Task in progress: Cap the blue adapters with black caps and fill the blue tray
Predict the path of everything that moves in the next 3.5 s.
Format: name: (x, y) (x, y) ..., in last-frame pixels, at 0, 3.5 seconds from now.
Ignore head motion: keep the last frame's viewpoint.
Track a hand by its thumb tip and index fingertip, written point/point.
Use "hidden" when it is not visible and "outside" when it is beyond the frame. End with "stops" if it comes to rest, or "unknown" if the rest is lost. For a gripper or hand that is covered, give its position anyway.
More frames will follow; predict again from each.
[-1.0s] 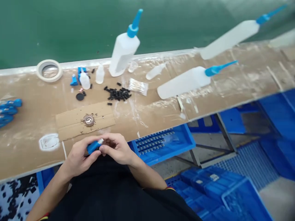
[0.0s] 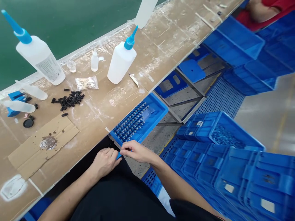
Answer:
left hand: (121, 157)/(117, 156) outside

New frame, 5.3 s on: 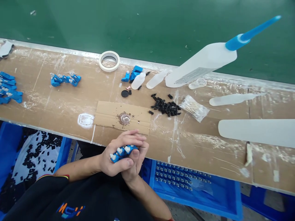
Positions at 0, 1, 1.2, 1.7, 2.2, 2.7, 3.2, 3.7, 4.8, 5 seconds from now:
bunch of three blue adapters: (122, 153) (97, 123) (98, 123) (98, 125) (111, 147) (112, 150) (111, 148) (111, 148) (88, 129) (88, 122)
small black cap: (151, 112) (151, 112) (151, 112) (156, 119) (133, 141) (130, 142) (129, 141) (128, 141) (158, 140) (149, 138)
left hand: (133, 167)/(143, 145) (98, 127)/(103, 117) (97, 127)/(104, 115) (98, 128)/(107, 118) (115, 158)/(122, 147) (114, 157)/(125, 151) (112, 154)/(124, 148) (110, 154)/(123, 147) (95, 138)/(100, 126) (90, 128)/(95, 117)
right hand: (133, 149)/(131, 137) (167, 120)/(166, 118) (153, 113)/(151, 112) (153, 121)/(153, 116) (130, 142)/(131, 140) (131, 143)/(128, 143) (128, 141)/(127, 140) (128, 141)/(128, 140) (155, 141)/(154, 134) (149, 139)/(147, 135)

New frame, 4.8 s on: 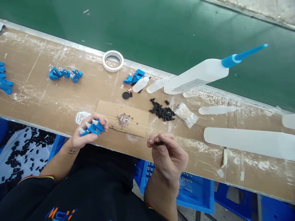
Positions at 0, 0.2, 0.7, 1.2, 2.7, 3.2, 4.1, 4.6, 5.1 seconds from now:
bunch of three blue adapters: (92, 128) (91, 121) (114, 146) (115, 151) (93, 124) (93, 125) (109, 134) (110, 138) (113, 154)
small black cap: (159, 144) (149, 141) (139, 143) (131, 146) (141, 122) (127, 120) (127, 137) (120, 135) hidden
left hand: (99, 139)/(104, 126) (93, 127)/(98, 116) (115, 157)/(128, 149) (114, 156)/(128, 152) (97, 130)/(102, 119) (97, 130)/(103, 120) (114, 142)/(123, 131) (115, 146)/(127, 130) (113, 159)/(141, 150)
right hand: (157, 144)/(158, 138) (151, 142)/(150, 138) (138, 145)/(139, 142) (130, 147)/(128, 140) (142, 126)/(140, 125) (132, 124)/(127, 124) (128, 140)/(127, 140) (121, 138)/(119, 139) (122, 153)/(127, 153)

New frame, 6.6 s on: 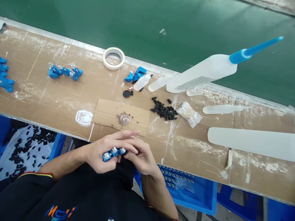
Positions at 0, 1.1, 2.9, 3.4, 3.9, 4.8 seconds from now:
bunch of three blue adapters: (114, 153) (116, 149) (119, 149) (119, 146) (120, 148) (115, 154)
left hand: (111, 160)/(140, 156) (119, 154)/(140, 135) (124, 140)/(130, 135) (119, 138)/(122, 131) (124, 143)/(134, 138) (120, 157)/(141, 147)
right hand: (122, 156)/(117, 147) (131, 146)/(139, 143) (128, 145)/(121, 135) (119, 131)/(119, 133) (127, 143)/(120, 135) (129, 145)/(130, 135)

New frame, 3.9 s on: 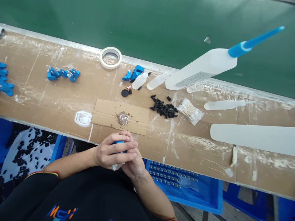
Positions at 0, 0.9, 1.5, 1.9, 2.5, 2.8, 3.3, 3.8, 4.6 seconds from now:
bunch of three blue adapters: (119, 148) (113, 154) (115, 156) (117, 155) (115, 154) (114, 151) (78, 116) (101, 84) (105, 98)
left hand: (123, 143)/(133, 137) (119, 157)/(138, 146) (118, 158)/(141, 146) (118, 158)/(143, 148) (117, 158)/(142, 145) (115, 156)/(140, 141) (84, 121)/(85, 99) (101, 87)/(107, 71) (105, 100)/(113, 90)
right hand: (125, 142)/(119, 135) (127, 145)/(128, 135) (127, 151)/(127, 150) (131, 150)/(128, 151) (130, 149)/(129, 144) (128, 146)/(125, 143) (150, 99)/(148, 96) (155, 94)/(152, 95) (149, 93)/(147, 94)

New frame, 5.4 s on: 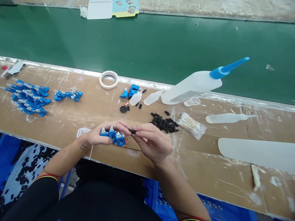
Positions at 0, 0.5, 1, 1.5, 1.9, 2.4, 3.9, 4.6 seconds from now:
bunch of three blue adapters: (113, 136) (112, 137) (101, 113) (99, 111) (100, 111) (100, 111) (101, 111) (107, 124)
small black cap: (132, 131) (139, 131) (138, 141) (132, 135) (132, 135) (132, 137) (123, 135) (128, 128)
left hand: (115, 144)/(130, 136) (114, 144)/(128, 133) (100, 115)/(104, 104) (98, 113)/(101, 102) (99, 113)/(102, 103) (99, 113)/(102, 103) (100, 114)/(104, 100) (109, 129)/(114, 117)
right hand: (133, 133)/(134, 135) (138, 133)/(142, 130) (137, 143)/(134, 140) (145, 138)/(143, 136) (135, 135)/(133, 134) (135, 137)/(132, 136) (126, 138)/(124, 140) (127, 131)/(130, 130)

